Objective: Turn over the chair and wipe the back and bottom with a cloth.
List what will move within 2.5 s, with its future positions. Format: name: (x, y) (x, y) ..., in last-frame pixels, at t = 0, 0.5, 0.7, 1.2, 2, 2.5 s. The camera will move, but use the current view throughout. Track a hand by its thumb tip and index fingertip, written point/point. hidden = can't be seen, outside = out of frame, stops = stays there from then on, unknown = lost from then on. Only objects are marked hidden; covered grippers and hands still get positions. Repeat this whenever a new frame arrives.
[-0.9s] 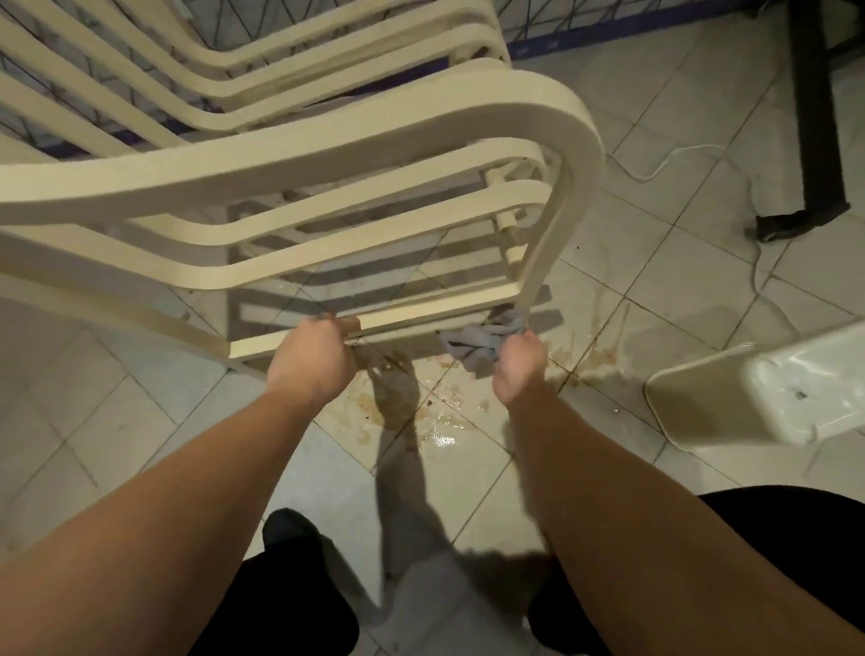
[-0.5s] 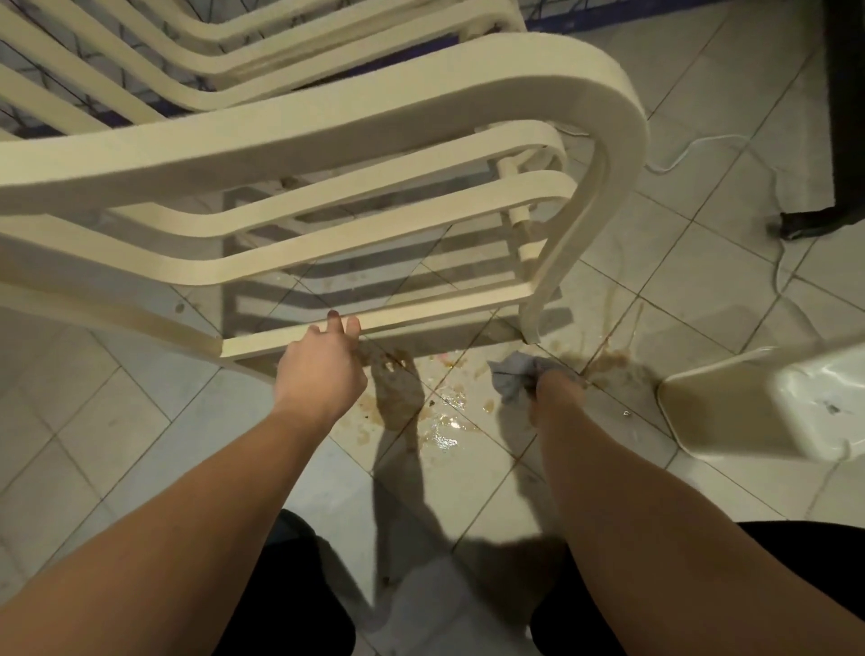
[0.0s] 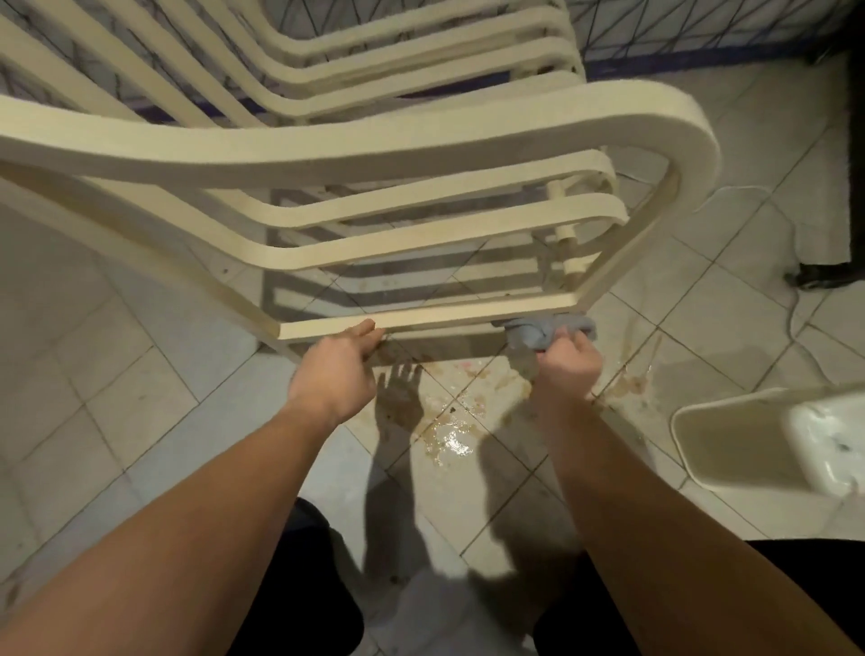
grey cloth: (547, 331) (425, 332) (365, 340) (262, 346) (668, 404) outside
left hand: (356, 366)/(384, 330) (197, 382)/(205, 307) (190, 375)/(210, 305) (216, 363)/(225, 332) (659, 393)/(644, 373) outside
right hand: (559, 335)/(548, 334) (430, 323)/(433, 315) (363, 331)/(367, 328) (280, 332)/(276, 320) (678, 398)/(665, 359) outside

